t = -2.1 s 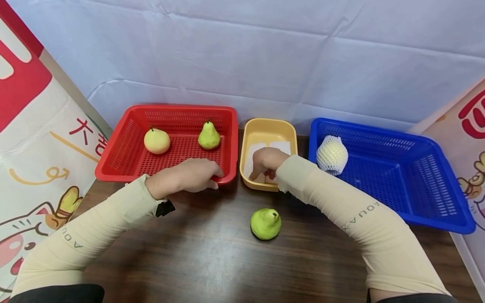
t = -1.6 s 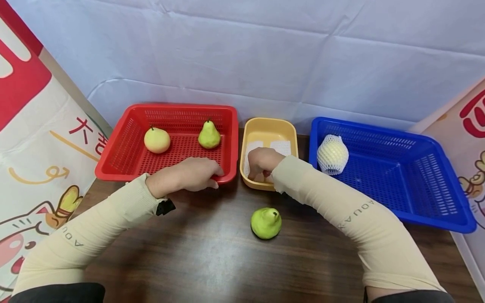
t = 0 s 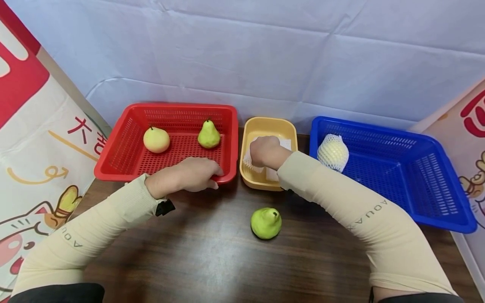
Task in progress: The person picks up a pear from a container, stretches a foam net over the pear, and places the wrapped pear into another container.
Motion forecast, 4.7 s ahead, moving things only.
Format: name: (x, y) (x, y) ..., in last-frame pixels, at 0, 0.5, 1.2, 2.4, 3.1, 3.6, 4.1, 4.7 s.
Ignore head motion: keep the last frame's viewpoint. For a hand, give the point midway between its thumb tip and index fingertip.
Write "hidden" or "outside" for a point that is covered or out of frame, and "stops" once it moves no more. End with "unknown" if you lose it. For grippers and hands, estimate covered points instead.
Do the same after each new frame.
white foam net sleeve: (255, 155) (255, 151) (262, 148) (258, 154) (258, 154) (261, 157) (264, 155) (263, 153)
left hand: (222, 188) (222, 188) (230, 181) (249, 155) (261, 159) (254, 153) (260, 163) (251, 159)
right hand: (265, 159) (267, 156) (281, 150) (287, 167) (277, 176) (278, 177) (273, 171) (285, 170)

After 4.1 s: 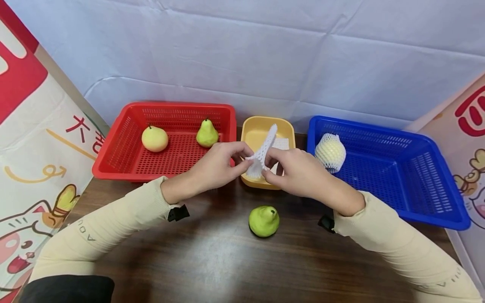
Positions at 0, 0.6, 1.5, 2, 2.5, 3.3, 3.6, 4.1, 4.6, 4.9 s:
white foam net sleeve: (262, 154) (260, 152) (267, 155) (273, 178) (272, 194) (270, 202) (273, 206) (267, 215) stops
left hand: (258, 162) (249, 158) (248, 168) (253, 190) (255, 202) (256, 209) (257, 212) (254, 216) (250, 215) (249, 215)
right hand: (271, 170) (283, 169) (289, 171) (293, 192) (291, 203) (292, 205) (292, 213) stops

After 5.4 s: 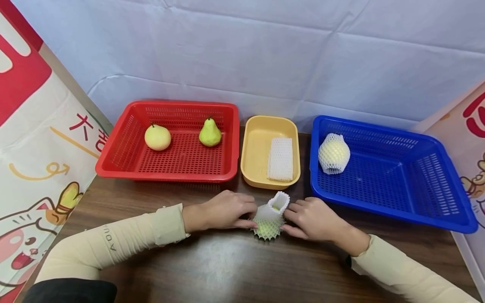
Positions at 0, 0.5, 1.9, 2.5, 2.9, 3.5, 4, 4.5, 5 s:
left hand: (258, 222) (266, 215) (265, 219) (271, 216) (269, 217) (268, 220) (270, 216) (270, 217) (269, 221)
right hand: (291, 222) (283, 214) (280, 220) (279, 218) (277, 220) (277, 221) (278, 218) (276, 217) (274, 221)

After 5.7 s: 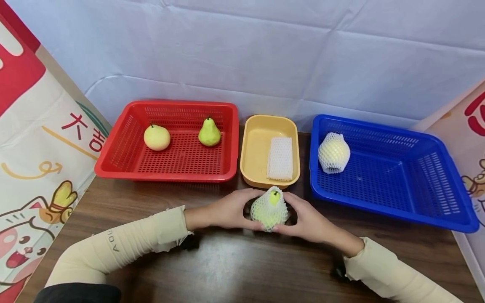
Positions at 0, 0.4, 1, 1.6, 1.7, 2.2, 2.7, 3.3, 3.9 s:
green pear: (269, 210) (271, 204) (271, 202) (273, 199) (273, 199) (276, 195) (287, 187) (308, 168) (344, 138)
white foam net sleeve: (269, 210) (271, 204) (271, 202) (273, 200) (273, 200) (276, 196) (287, 187) (308, 169) (344, 138)
left hand: (273, 211) (273, 205) (273, 200) (273, 198) (272, 198) (267, 187) (255, 183) (240, 170) (235, 175)
right hand: (277, 210) (279, 200) (279, 197) (280, 198) (280, 197) (285, 190) (296, 182) (315, 166) (353, 136)

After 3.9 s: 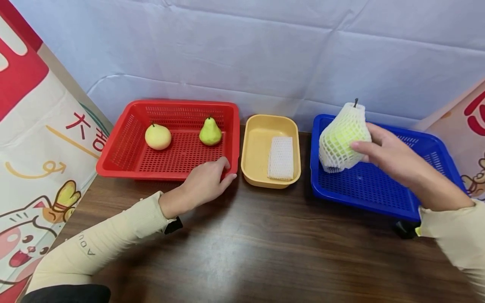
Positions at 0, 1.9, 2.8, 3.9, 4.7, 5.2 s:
green pear: (346, 137) (370, 161) stops
white foam net sleeve: (346, 137) (371, 161) (368, 162) (371, 156) stops
right hand: (354, 135) (377, 158) (377, 157) (389, 140) (343, 167) (325, 187)

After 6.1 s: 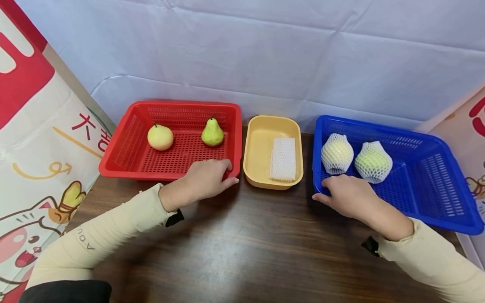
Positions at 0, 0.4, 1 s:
left hand: (238, 176) (235, 152) (219, 100)

